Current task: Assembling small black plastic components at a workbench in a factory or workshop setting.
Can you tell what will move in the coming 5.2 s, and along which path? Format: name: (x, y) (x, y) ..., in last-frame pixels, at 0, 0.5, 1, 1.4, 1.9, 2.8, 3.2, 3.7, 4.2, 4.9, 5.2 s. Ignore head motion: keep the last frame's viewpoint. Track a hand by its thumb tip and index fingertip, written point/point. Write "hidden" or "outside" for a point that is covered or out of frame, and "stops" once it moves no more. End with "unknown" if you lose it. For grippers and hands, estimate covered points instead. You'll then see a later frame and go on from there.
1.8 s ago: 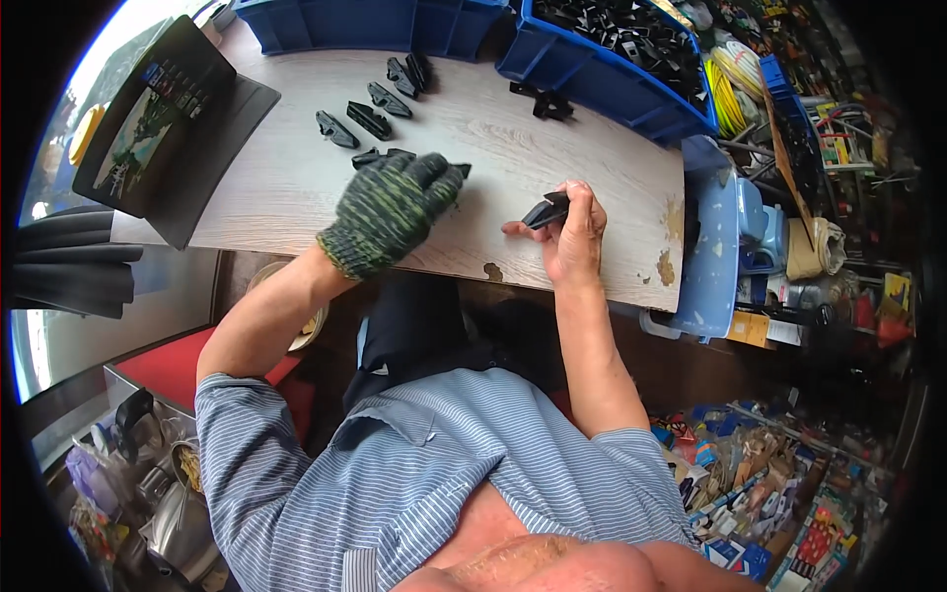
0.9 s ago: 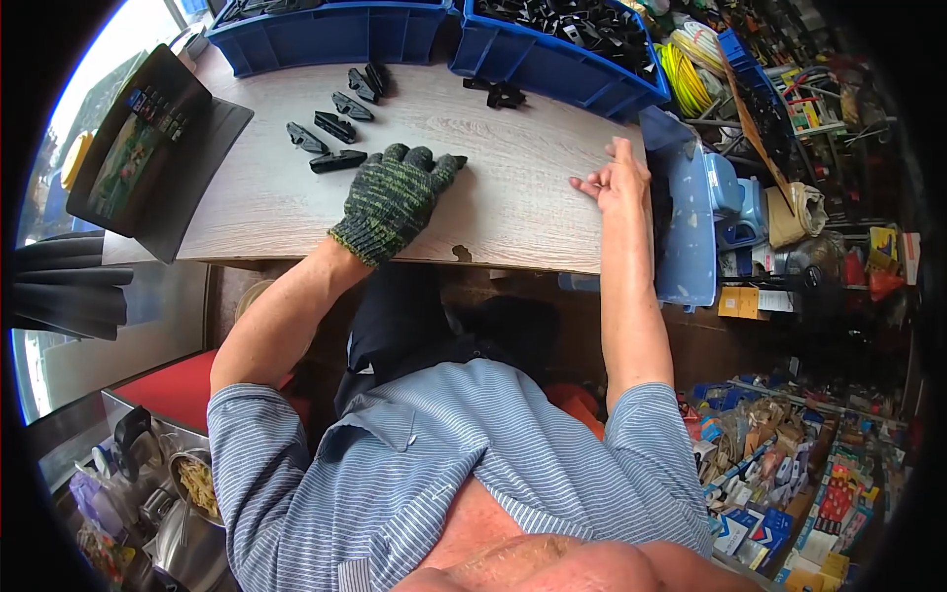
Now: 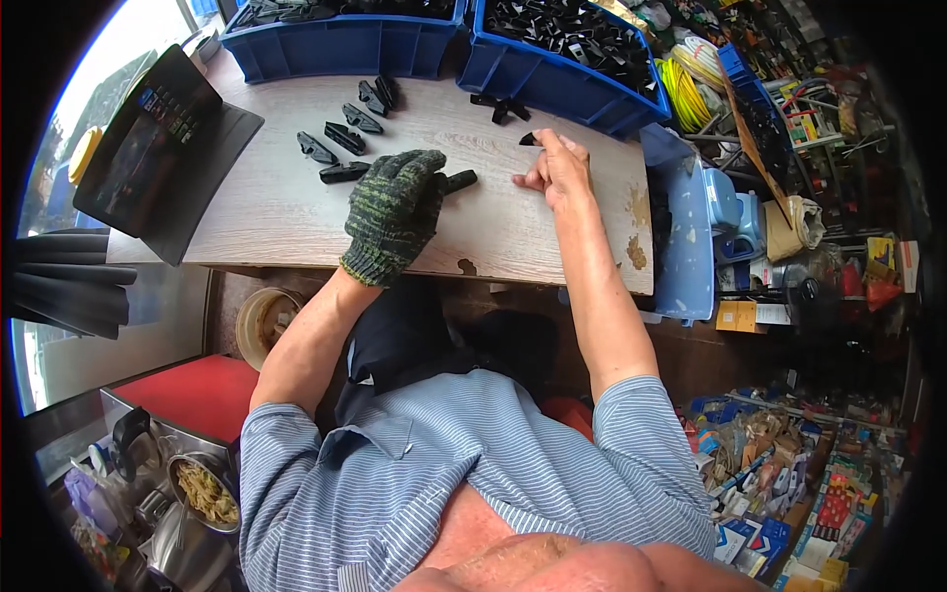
black plastic housing: (456, 182) (441, 182) (453, 183) (462, 185) (506, 213) (559, 204) (630, 194) (596, 179) stops
black plastic housing: (345, 173) (345, 173) (345, 173) (345, 173) (345, 173) (345, 173) (375, 173) (413, 174) (414, 179) (406, 186) (406, 186)
small black clip: (530, 141) (501, 196) (494, 200) (514, 203) (521, 200) hidden hidden hidden hidden hidden hidden
small black clip: (519, 111) (519, 111) (519, 111) (519, 111) (519, 111) (519, 111) (519, 111) (519, 111) (510, 109) (477, 209) (481, 215)
left hand: (427, 180)/(439, 153) (498, 208)/(498, 185) (488, 188)/(487, 188) (452, 195)/(445, 183) (489, 214)/(490, 198) (421, 178)/(410, 159) (384, 197)/(375, 179) (411, 180)/(410, 169) (415, 183)/(402, 157) (473, 212)/(473, 193) (431, 194)/(412, 173)
right hand: (538, 130)/(535, 140) (503, 189)/(499, 201) (499, 187)/(493, 198) (520, 179)/(510, 203) (532, 179)/(517, 197) (584, 184)/(571, 194) (657, 185)/(645, 195) (538, 127)/(551, 131) (516, 112)/(527, 118) (475, 184)/(484, 205) (492, 182)/(483, 202)

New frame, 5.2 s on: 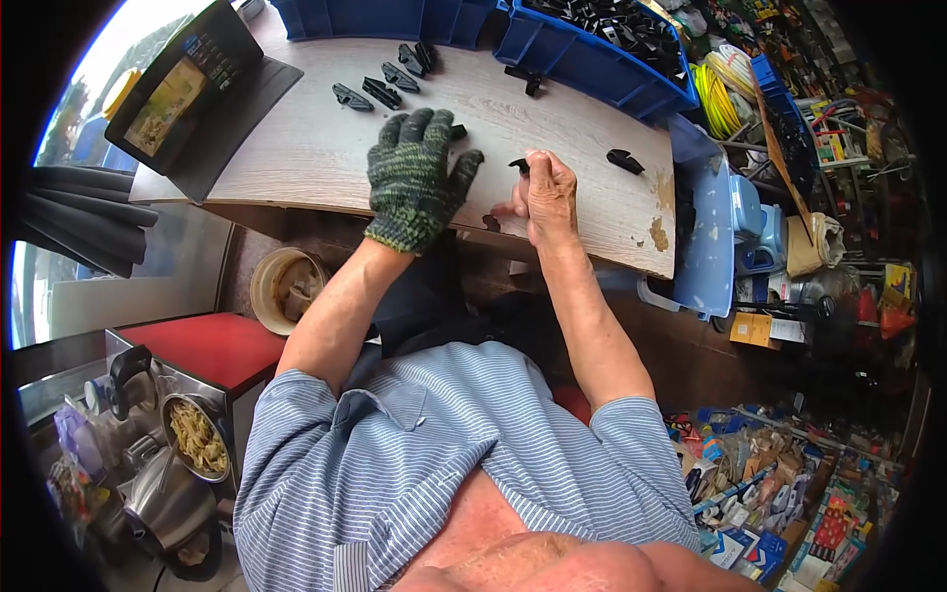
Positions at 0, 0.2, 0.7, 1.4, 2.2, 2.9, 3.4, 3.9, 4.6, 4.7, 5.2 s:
black plastic housing: (451, 133) (470, 143) (525, 169) (605, 166) (659, 168) hidden hidden hidden hidden hidden hidden
black plastic housing: (352, 98) (352, 98) (352, 98) (352, 98) (360, 107) (415, 115) (457, 124) (452, 125) (444, 126) (456, 132) (516, 165)
small black clip: (533, 78) (533, 78) (533, 78) (533, 78) (533, 78) (533, 78) (538, 81) (550, 114) (522, 156) (521, 156) (544, 153)
left hand: (468, 150)/(453, 127) (460, 152)/(458, 141) (508, 168)/(508, 159) (543, 170)/(537, 155) (359, 119)/(361, 108) (437, 128)/(440, 113) (460, 127)/(455, 101) (477, 136)/(475, 115) (507, 174)/(512, 150) (489, 149)/(477, 118) (504, 166)/(503, 155)
right hand: (528, 147)/(518, 166) (544, 146)/(529, 163) (553, 152)/(540, 173) (552, 163)/(549, 184) (681, 163)/(666, 170) (576, 99)/(584, 114) (544, 76)/(546, 91) (560, 112)/(554, 124) (524, 140)/(521, 160) (530, 142)/(527, 168) (561, 144)/(541, 159)

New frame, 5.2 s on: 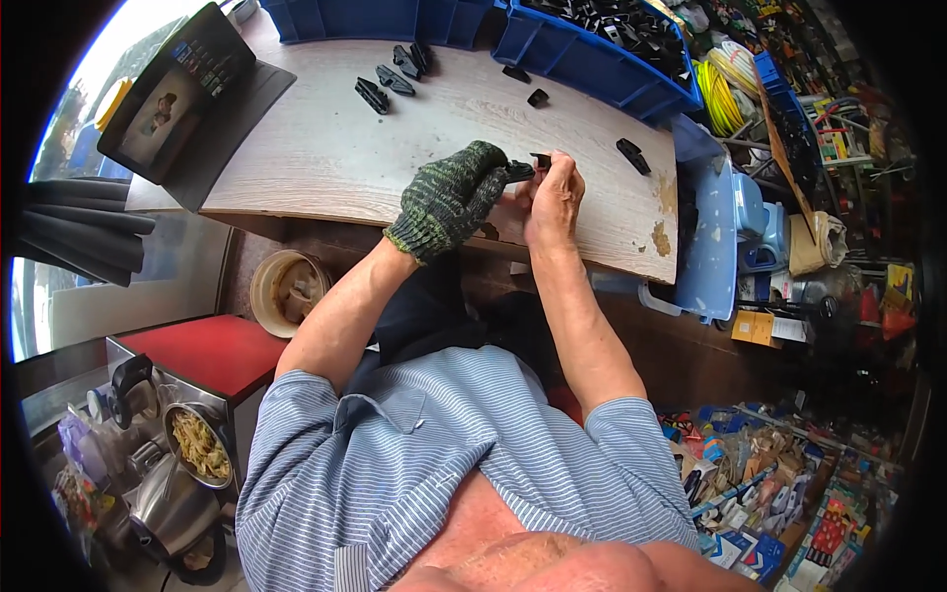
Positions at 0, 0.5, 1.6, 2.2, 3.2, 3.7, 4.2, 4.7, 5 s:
black plastic housing: (513, 172) hidden (542, 176) hidden hidden hidden hidden hidden hidden
black plastic housing: (371, 96) (371, 96) (371, 96) (372, 91) (477, 136) (483, 132) (465, 128) (480, 132) (504, 143)
small black clip: (537, 98) (537, 98) (537, 98) (537, 98) (532, 101) (521, 125) (506, 149) (522, 155) (549, 153)
left hand: (501, 174)/(500, 161) (541, 176)/(534, 149) (538, 186)/(532, 169) (390, 112)/(378, 99) (474, 144)/(468, 112) (484, 143)/(483, 119) (502, 153)/(503, 141) (484, 130)/(472, 103) (485, 153)/(484, 139)
right hand: (560, 148)/(540, 164) (554, 159)/(550, 179) (560, 162)/(548, 185) (713, 203)/(692, 207) (537, 94)/(553, 116) (536, 122)/(532, 140) (510, 147)/(506, 166) (526, 147)/(520, 167) (563, 143)/(543, 160)

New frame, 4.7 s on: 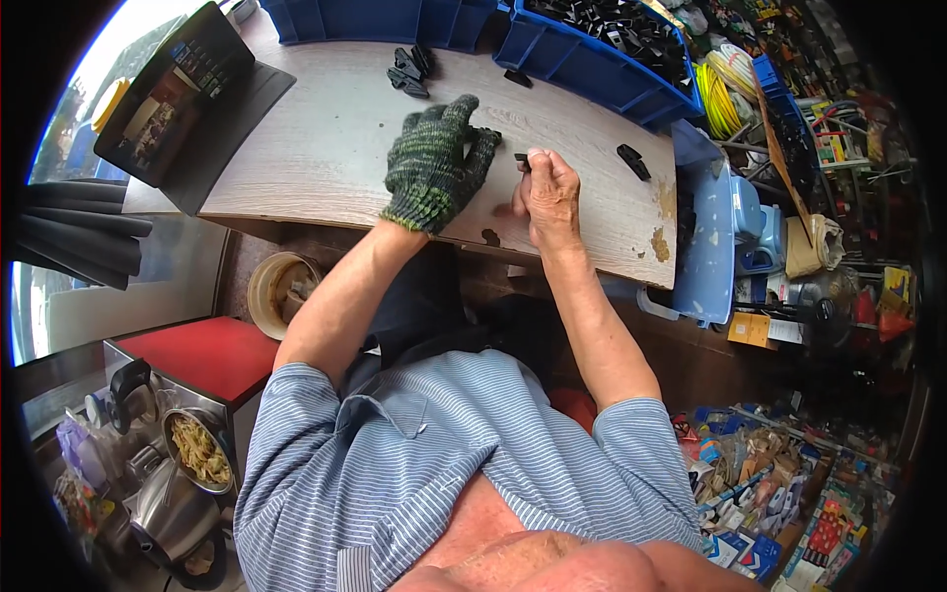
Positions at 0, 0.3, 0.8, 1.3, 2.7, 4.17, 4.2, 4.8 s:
black plastic housing: (479, 136) (503, 148) (534, 172) (535, 176) (631, 172) hidden hidden hidden
black plastic housing: (407, 83) (407, 83) (407, 83) (407, 83) (406, 81) hidden hidden (464, 130)
small black clip: (522, 161) (551, 159) (546, 161) (547, 161) hidden hidden hidden hidden
small black clip: (518, 78) (518, 78) (518, 78) (518, 78) (518, 78) (516, 76) (514, 75) (534, 109)
left hand: (483, 135)/(472, 107) (484, 158)/(483, 143) (520, 166)/(520, 153) (521, 163)/(518, 151) (404, 86)/(421, 69) (453, 152)/(462, 130) (454, 152)/(463, 130) (444, 102)/(441, 88)
right hand: (525, 152)/(519, 172) (563, 147)/(543, 165) (558, 153)/(540, 167) (559, 156)/(550, 185) (652, 162)/(639, 174) (523, 83)/(531, 85) (522, 82)/(529, 84) (539, 107)/(542, 115)

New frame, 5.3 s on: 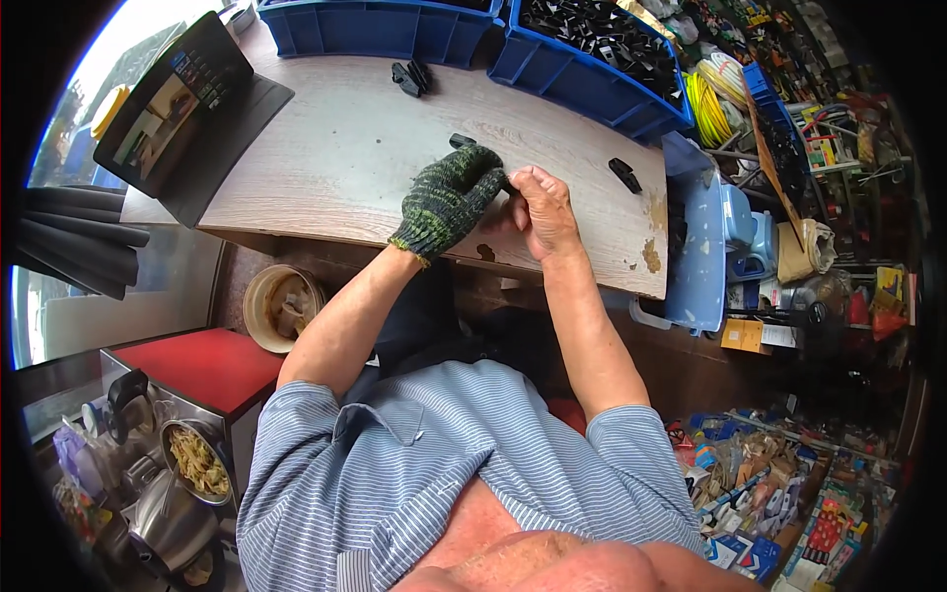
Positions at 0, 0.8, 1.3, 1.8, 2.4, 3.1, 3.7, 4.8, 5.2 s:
black plastic housing: (465, 145) (487, 161) (530, 193) (529, 187) hidden hidden hidden hidden hidden
small black clip: (509, 184) (523, 181) (543, 178) hidden hidden hidden hidden hidden hidden
small black clip: hidden hidden hidden hidden hidden hidden (609, 57) (512, 167) (529, 172)
left hand: (496, 177)/(494, 163) (479, 155)/(478, 131) (508, 194)/(511, 180) (520, 186)/(521, 167) (526, 189)/(525, 156) (547, 208)/(544, 184) (549, 217)/(547, 188) (509, 186)/(511, 163) (429, 114)/(423, 83)
right hand: (511, 172)/(510, 188) (531, 165)/(525, 189) (561, 168)/(545, 186) (545, 170)/(539, 196) (542, 173)/(537, 197) (720, 181)/(705, 185) (601, 58)/(618, 67) (515, 161)/(510, 187) (539, 159)/(525, 181)

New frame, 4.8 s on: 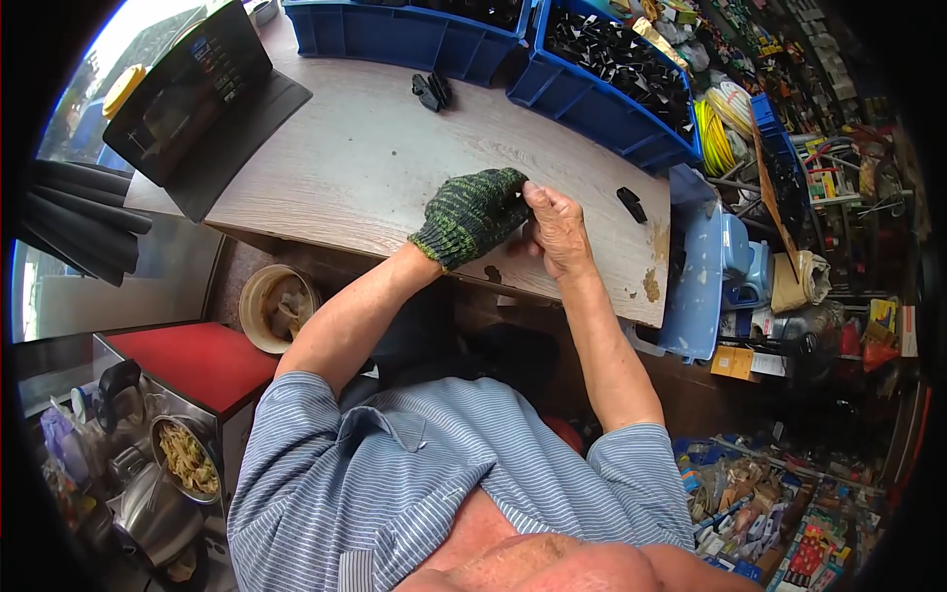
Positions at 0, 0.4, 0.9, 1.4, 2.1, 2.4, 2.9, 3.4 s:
black plastic housing: (426, 92) (432, 88) (476, 147) (466, 172) (485, 198) (537, 215) (552, 213) hidden
black plastic housing: (440, 87) (450, 90) (481, 96) stops
small black clip: (524, 189) (540, 195) (545, 195) (547, 195) (543, 198) (545, 202) hidden hidden
left hand: (519, 209)/(523, 185) (445, 129)/(442, 97) (464, 110)/(451, 89) (465, 168)/(450, 148) (470, 209)/(466, 200) (522, 207)/(527, 206) (536, 207)/(535, 192) (535, 212)/(535, 210)
right hand: (528, 184)/(520, 209) (551, 183)/(535, 204) (559, 184)/(545, 210) (561, 187)/(546, 207) (558, 188)/(542, 204) (565, 193)/(542, 205) (564, 199)/(555, 220) (557, 192)/(545, 217)

